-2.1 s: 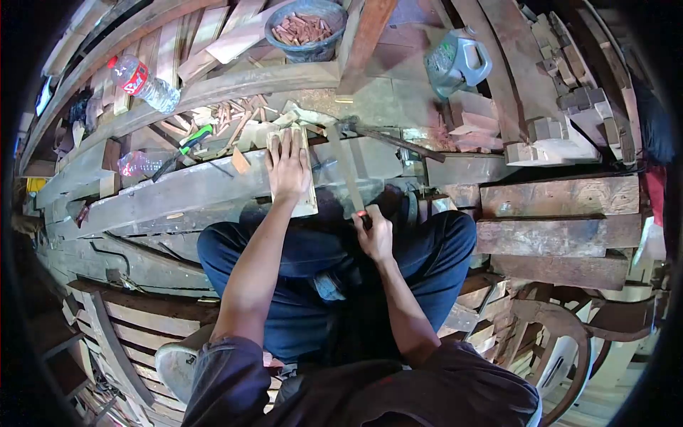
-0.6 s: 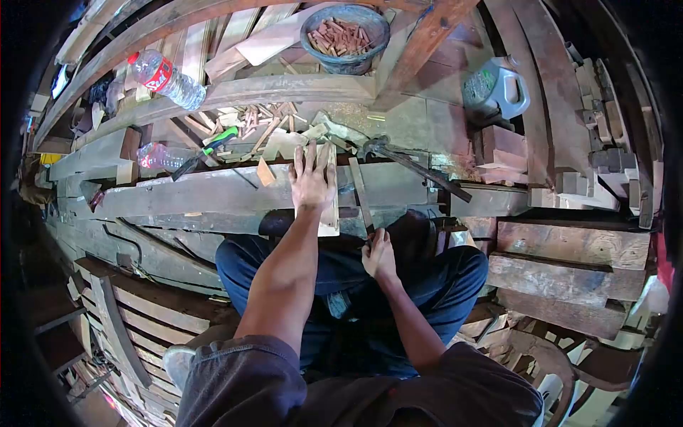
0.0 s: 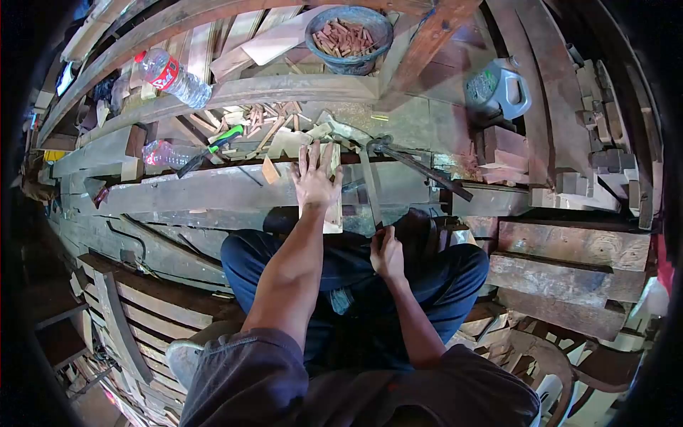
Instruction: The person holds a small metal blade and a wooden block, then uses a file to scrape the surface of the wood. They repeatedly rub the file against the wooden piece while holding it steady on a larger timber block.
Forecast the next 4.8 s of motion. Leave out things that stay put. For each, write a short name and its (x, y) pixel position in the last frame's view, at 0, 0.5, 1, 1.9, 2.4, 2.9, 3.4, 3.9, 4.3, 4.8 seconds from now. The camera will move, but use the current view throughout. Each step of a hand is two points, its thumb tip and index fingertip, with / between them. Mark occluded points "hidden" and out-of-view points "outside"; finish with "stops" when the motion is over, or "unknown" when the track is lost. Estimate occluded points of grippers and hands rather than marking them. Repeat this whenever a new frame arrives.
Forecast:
long flat metal file: (372, 196) (382, 198) (359, 200) (357, 188) (359, 208) (351, 188) (356, 211) (350, 189) (358, 193) (358, 197)
right hand: (375, 237)/(382, 232) (383, 237)/(391, 235) (362, 236)/(371, 235) (358, 227)/(371, 224) (361, 240)/(370, 240) (357, 225)/(366, 227) (361, 241)/(373, 243) (358, 227)/(367, 229) (363, 229)/(374, 231) (363, 232)/(373, 235)

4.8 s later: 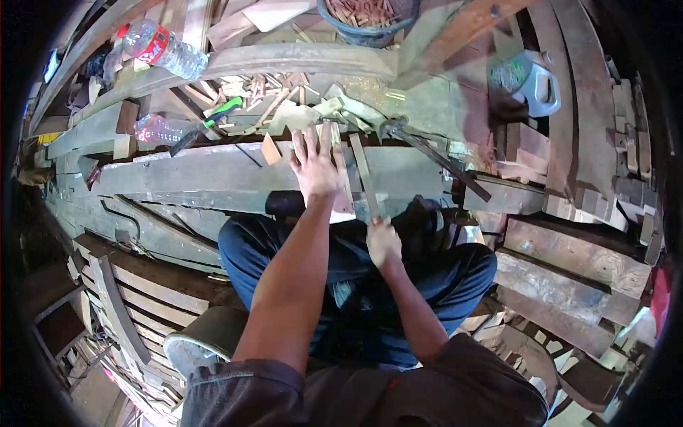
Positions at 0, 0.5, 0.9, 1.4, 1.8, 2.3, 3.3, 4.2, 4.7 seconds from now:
long flat metal file: (367, 183) (369, 179) (368, 198) (362, 174) (362, 181) (361, 185) (363, 169) (382, 191) (380, 156)
right hand: (369, 222)/(379, 225) (371, 223)/(380, 221) (373, 230)/(383, 233) (369, 214)/(379, 214) (372, 220)/(378, 219) (369, 224)/(379, 224) (366, 210)/(375, 212) (385, 231)/(396, 232) (394, 188)/(402, 189)

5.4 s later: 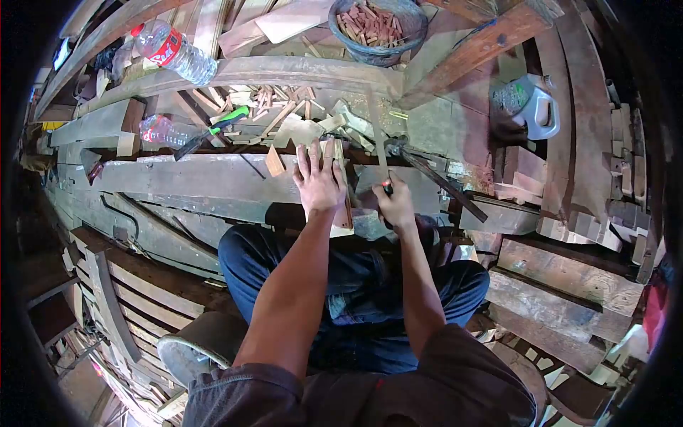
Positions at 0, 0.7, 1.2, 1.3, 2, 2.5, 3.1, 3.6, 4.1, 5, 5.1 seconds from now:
long flat metal file: (379, 141) (358, 133) (357, 132) (356, 132) (361, 136) (372, 159) (365, 199) (362, 178) (363, 201) (364, 201) (365, 208)
right hand: (375, 181)/(380, 178) (366, 169)/(364, 164) (365, 170)/(364, 166) (366, 171)/(365, 166) (368, 174)/(366, 167) (376, 201)/(381, 204) (366, 232)/(367, 236) (363, 222)/(364, 222) (366, 235)/(366, 230) (362, 239)/(363, 239) (365, 243)/(367, 245)

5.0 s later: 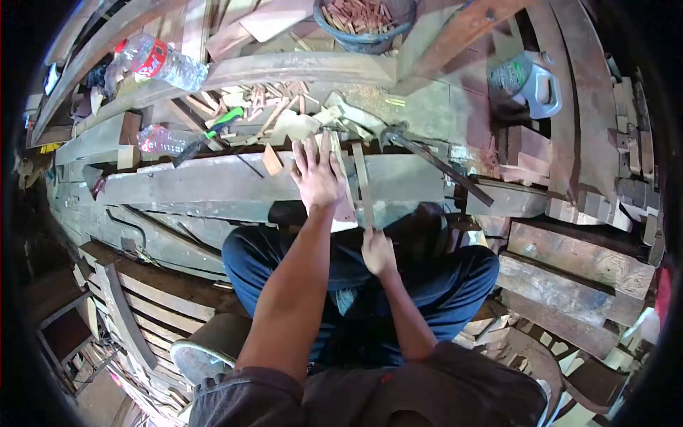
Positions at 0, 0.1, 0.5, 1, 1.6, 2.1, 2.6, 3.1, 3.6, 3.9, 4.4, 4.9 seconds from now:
long flat metal file: (365, 192) (368, 199) (368, 185) (367, 180) (364, 169) (363, 201) (359, 182) (368, 181) (364, 185) (362, 196) (357, 178) (363, 202)
right hand: (366, 231)/(368, 231) (369, 235)/(372, 237) (374, 221)/(374, 228) (366, 218)/(370, 220) (367, 212)/(370, 215) (369, 236)/(372, 239) (363, 220)/(366, 222) (371, 218)/(371, 221) (366, 224)/(369, 223) (366, 232)/(369, 230) (360, 226)/(366, 224) (370, 232)/(374, 238)

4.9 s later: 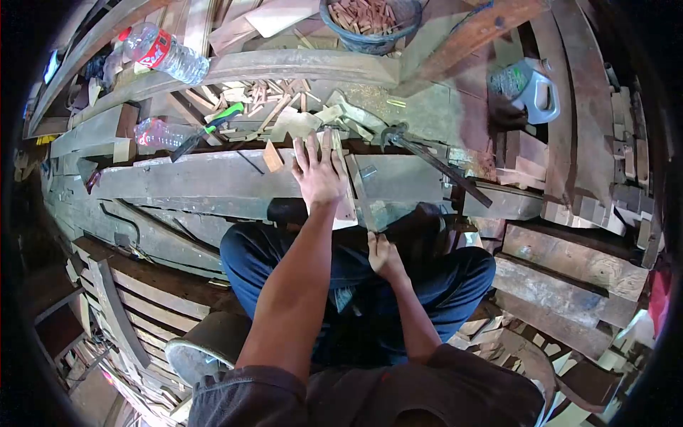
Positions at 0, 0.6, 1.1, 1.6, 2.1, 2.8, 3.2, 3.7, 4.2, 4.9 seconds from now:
long flat metal file: (363, 201) (362, 197) (360, 192) (356, 171) (365, 201) (364, 200) (366, 205) (365, 179) (374, 175) (367, 186)
right hand: (370, 232)/(373, 238) (368, 233)/(372, 236) (366, 233)/(370, 224) (359, 215)/(362, 211) (369, 234)/(371, 237) (367, 235)/(370, 234) (369, 243)/(372, 246) (369, 209)/(365, 225) (373, 212)/(368, 226) (368, 221)/(366, 231)

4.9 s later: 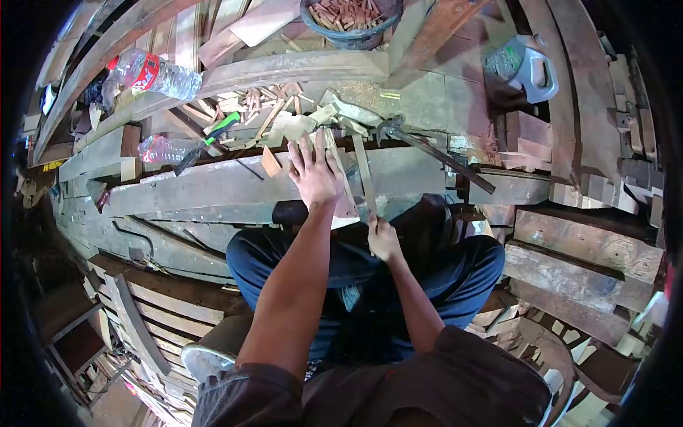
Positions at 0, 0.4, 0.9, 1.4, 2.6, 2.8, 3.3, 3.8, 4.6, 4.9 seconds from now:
long flat metal file: (367, 183) (367, 186) (365, 195) (357, 167) (361, 177) (362, 182) (364, 174) (368, 195) (364, 170) (365, 183)
right hand: (370, 217)/(370, 227) (369, 217)/(369, 226) (368, 232)/(373, 230) (364, 208)/(367, 214) (367, 213)/(369, 222) (370, 215)/(370, 222) (366, 211)/(368, 214) (376, 225)/(374, 223) (365, 203)/(367, 205) (371, 222)/(373, 225)

